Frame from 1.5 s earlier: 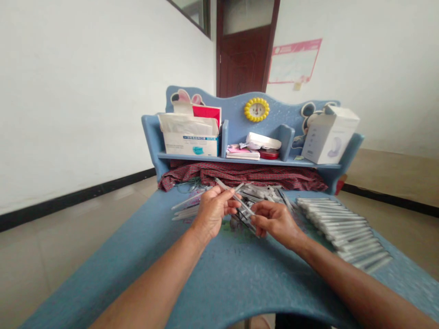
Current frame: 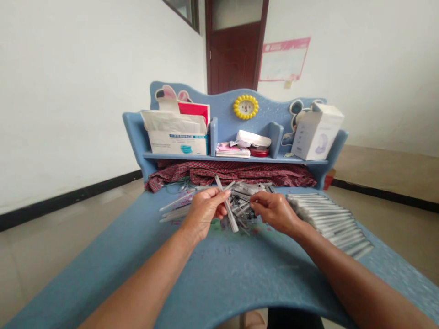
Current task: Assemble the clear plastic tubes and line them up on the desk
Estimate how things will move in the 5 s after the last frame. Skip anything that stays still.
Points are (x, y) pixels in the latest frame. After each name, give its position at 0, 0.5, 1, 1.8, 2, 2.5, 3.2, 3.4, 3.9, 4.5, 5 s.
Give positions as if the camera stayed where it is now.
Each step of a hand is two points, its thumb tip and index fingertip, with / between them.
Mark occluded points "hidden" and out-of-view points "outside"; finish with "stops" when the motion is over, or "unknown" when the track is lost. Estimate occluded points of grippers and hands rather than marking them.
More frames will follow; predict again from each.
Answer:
clear plastic pen tube: (226, 204) (234, 219) (317, 216) (344, 248) hidden hidden hidden hidden hidden hidden hidden
clear plastic pen tube: hidden hidden hidden hidden hidden hidden hidden hidden (223, 196) (194, 191) (191, 192)
left hand: (233, 192)/(229, 202) (246, 204)/(235, 213) (243, 196)/(239, 209) (249, 204)/(243, 218) (245, 202)/(241, 217) (236, 199)/(232, 210) (234, 202)/(229, 212) (232, 202)/(229, 211) (229, 195)/(228, 199) (204, 189)/(205, 192) (202, 190)/(202, 194)
right hand: (253, 205)/(250, 205) (238, 228)/(229, 227) (316, 210)/(312, 215) (354, 245)/(348, 247) (315, 243)/(319, 244) (276, 201)/(270, 200) (261, 201)/(259, 199) (260, 201)/(260, 202) (242, 199)/(247, 208) (254, 209)/(257, 216) (248, 217)/(252, 224)

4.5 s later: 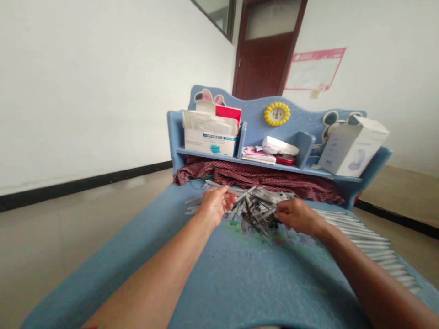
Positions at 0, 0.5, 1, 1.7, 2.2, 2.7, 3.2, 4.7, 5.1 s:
clear plastic pen tube: (219, 187) (216, 188) (217, 188) (243, 199) (245, 196) (245, 197) stops
left hand: (229, 187)/(229, 190) (227, 188)/(226, 191) (226, 188)/(226, 190) (251, 199)/(252, 203) (249, 195)/(252, 199) (250, 197)/(253, 200) (250, 196)/(253, 199) (252, 196)/(255, 202) (256, 199)/(256, 204)
right hand: (277, 215)/(278, 222) (271, 221)/(274, 230) (272, 222)/(275, 230) (263, 212)/(266, 220) (274, 213)/(276, 217) (274, 223)/(272, 224) (274, 213)/(271, 211) (268, 214)/(268, 209) (266, 216)/(267, 210)

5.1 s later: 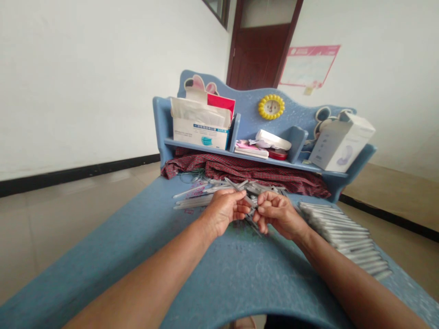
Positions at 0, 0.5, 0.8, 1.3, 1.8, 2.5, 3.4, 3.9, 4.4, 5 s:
clear plastic pen tube: (239, 194) (239, 191) (237, 189) (236, 189) (238, 190) (236, 188) (236, 189) (237, 189) (237, 189) (242, 184)
left hand: (248, 194)/(248, 199) (248, 193)/(247, 198) (245, 191)/(244, 197) (244, 191)/(242, 196) (245, 192)/(243, 197) (245, 190)/(242, 195) (245, 190)/(243, 196) (245, 190)/(243, 195) (245, 190)/(244, 195) (251, 188)/(251, 190)
right hand: (258, 211)/(260, 205) (256, 209)/(255, 204) (254, 207)/(254, 207) (250, 210)/(251, 212) (254, 205)/(250, 216) (252, 206)/(252, 210) (253, 203)/(251, 211) (254, 203)/(250, 212) (252, 206)/(252, 211) (262, 202)/(258, 212)

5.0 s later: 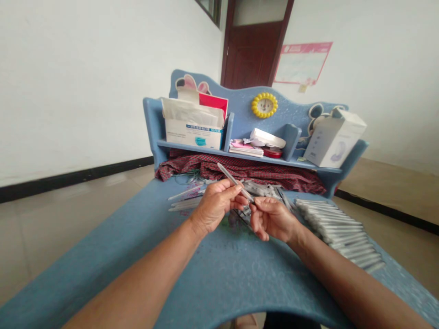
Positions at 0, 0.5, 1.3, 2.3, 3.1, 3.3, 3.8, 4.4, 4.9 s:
clear plastic pen tube: (236, 184) (234, 182) (237, 191) (242, 198) (245, 207) (246, 207) (246, 207) (251, 209) (253, 209)
left hand: (244, 188)/(245, 190) (241, 183)/(241, 185) (244, 191)/(246, 194) (248, 203)/(248, 208) (250, 212)/(248, 221) (251, 213)/(248, 222) (250, 215)/(250, 221) (252, 218)/(249, 227) (254, 216)/(253, 226)
right hand: (256, 201)/(253, 211) (260, 193)/(254, 207) (270, 208)/(268, 211) (280, 203)/(279, 206) (269, 201)/(271, 198) (271, 197)/(270, 196) (264, 198)/(265, 199) (270, 198)/(268, 197) (270, 202)/(268, 202)

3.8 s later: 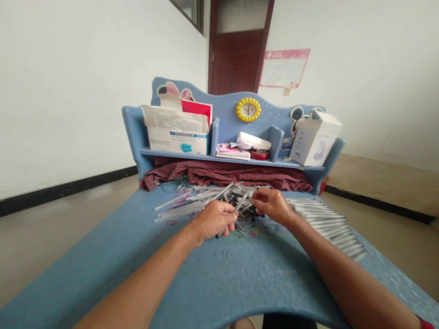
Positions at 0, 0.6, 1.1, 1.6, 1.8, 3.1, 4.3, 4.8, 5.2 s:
clear plastic pen tube: (234, 212) (239, 214) (240, 214) (242, 211) (243, 211) (282, 183) (338, 255) hidden hidden
left hand: (238, 220)/(238, 226) (239, 223)/(238, 232) (241, 221)/(241, 231) (241, 218)/(240, 231) (242, 219)/(235, 233) (246, 204)/(243, 201) (246, 216)/(244, 218) (228, 205)/(226, 210) (222, 207)/(218, 212)
right hand: (252, 202)/(253, 202) (257, 201)/(255, 200) (257, 205)/(255, 205) (256, 201)/(256, 204) (256, 202)/(256, 205) (286, 191)/(287, 194) (346, 251)/(340, 255) (261, 208)/(260, 208) (254, 203)/(251, 201)

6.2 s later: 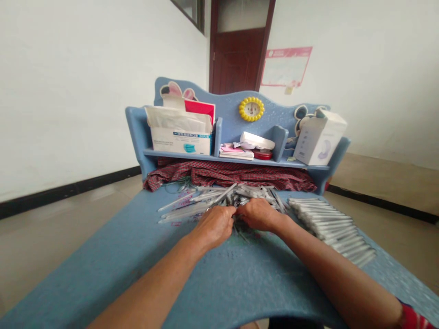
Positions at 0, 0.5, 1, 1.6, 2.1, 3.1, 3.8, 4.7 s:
clear plastic pen tube: hidden hidden hidden (239, 203) (243, 206) (235, 202) (228, 200) (226, 198)
left hand: (232, 222)/(235, 223) (229, 222)/(234, 225) (231, 209)/(232, 217) (235, 212)/(238, 206) (241, 215)/(242, 212) (239, 206)/(238, 208) (235, 203)/(233, 208) (230, 204)/(231, 204)
right hand: (244, 215)/(241, 216) (247, 218)/(243, 216) (252, 212)/(250, 209) (252, 200)/(249, 184) (254, 195)/(249, 191) (266, 204)/(262, 206) (256, 222)/(255, 222) (244, 217)/(239, 221)

